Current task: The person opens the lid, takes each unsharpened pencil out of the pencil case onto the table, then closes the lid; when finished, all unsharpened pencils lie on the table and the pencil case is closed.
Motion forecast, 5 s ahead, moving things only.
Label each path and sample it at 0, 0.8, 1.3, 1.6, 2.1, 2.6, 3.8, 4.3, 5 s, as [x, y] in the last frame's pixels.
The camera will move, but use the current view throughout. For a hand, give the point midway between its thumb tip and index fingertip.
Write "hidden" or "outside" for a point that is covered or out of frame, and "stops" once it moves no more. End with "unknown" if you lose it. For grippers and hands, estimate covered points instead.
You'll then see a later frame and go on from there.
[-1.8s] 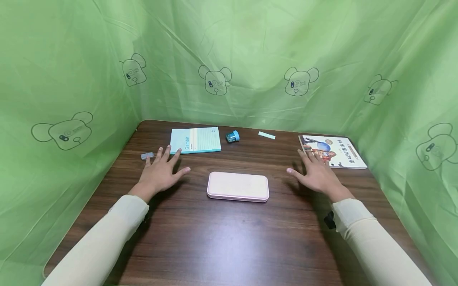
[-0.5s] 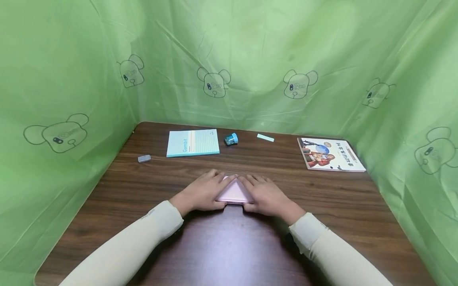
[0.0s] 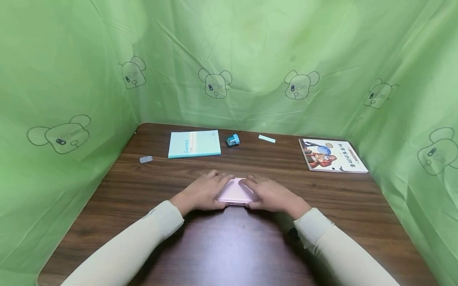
pink pencil case: [236, 191] [240, 193] [239, 186] [239, 184] stops
black and gold pencil: hidden hidden hidden hidden hidden hidden [239, 187] [272, 150] [286, 165]
left hand: [230, 191] [228, 189] [210, 188] [214, 189] [214, 190] [215, 191] [213, 194] [212, 191] [212, 190]
right hand: [243, 194] [245, 189] [256, 162] [259, 156] [258, 156] [254, 169] [251, 187] [281, 162] [295, 172]

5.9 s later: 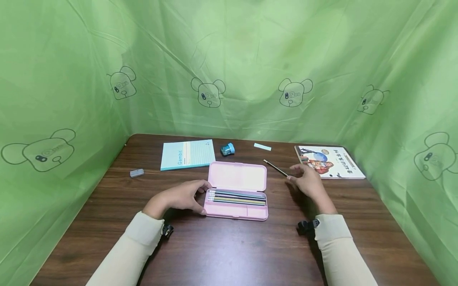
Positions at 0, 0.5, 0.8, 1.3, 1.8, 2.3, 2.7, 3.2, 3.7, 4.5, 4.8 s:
dark blue striped pencil: hidden hidden [238, 195] [239, 195] [282, 162] [287, 173] stops
right hand: [289, 174] [248, 197] [247, 199] [246, 199] [287, 169] [297, 178] [296, 178] [296, 179] [269, 180] [247, 200] [246, 205]

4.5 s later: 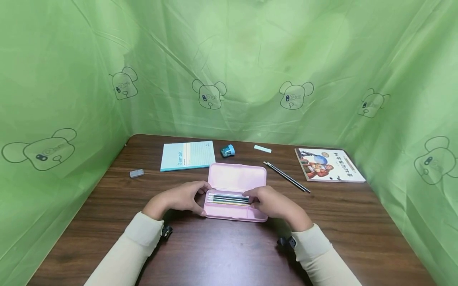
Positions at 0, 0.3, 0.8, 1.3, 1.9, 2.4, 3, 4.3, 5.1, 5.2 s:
yellow pencil: [237, 203] [238, 204] [239, 201] [278, 170] [279, 178] [279, 180] stops
right hand: [247, 202] [246, 207] [248, 203] [284, 177] [284, 184] [284, 186] [274, 181] [246, 207] stops

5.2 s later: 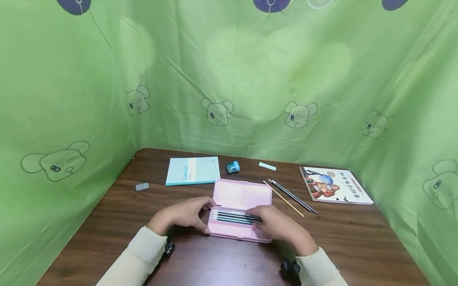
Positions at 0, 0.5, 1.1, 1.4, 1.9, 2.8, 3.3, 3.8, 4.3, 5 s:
dark striped pencil: hidden [239, 220] [241, 220] [241, 218] [260, 183] [286, 195] stops
right hand: [250, 221] [250, 224] [250, 220] [251, 218] [272, 194] [293, 201] [293, 201] [284, 197] [248, 226] [251, 223]

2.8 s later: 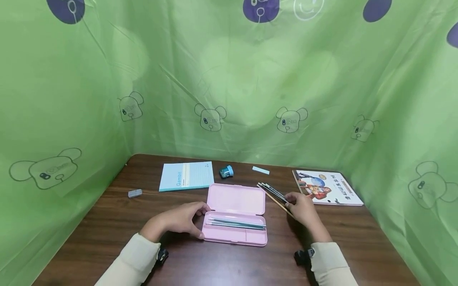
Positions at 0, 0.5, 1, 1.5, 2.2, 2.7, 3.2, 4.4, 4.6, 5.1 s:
green striped pencil: hidden hidden hidden [235, 222] [236, 222] [241, 207] [280, 187] [283, 201] stops
right hand: [286, 203] [286, 203] [277, 199] [242, 229] [245, 226] [250, 214] [285, 195] [290, 205] [289, 204] [269, 203]

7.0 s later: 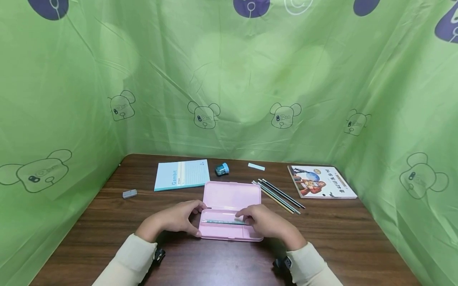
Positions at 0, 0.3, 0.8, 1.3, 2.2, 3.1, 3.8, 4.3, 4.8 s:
green striped pencil: [233, 221] [239, 201] [278, 187] [278, 193] stops
green striped pencil: [233, 223] [233, 223] [233, 223] [233, 223] [233, 223] [232, 219] [247, 195] [275, 181] [276, 184]
right hand: [242, 222] [251, 203] [287, 193] [287, 197] [252, 206] [243, 223] [256, 203] [284, 188] [282, 190]

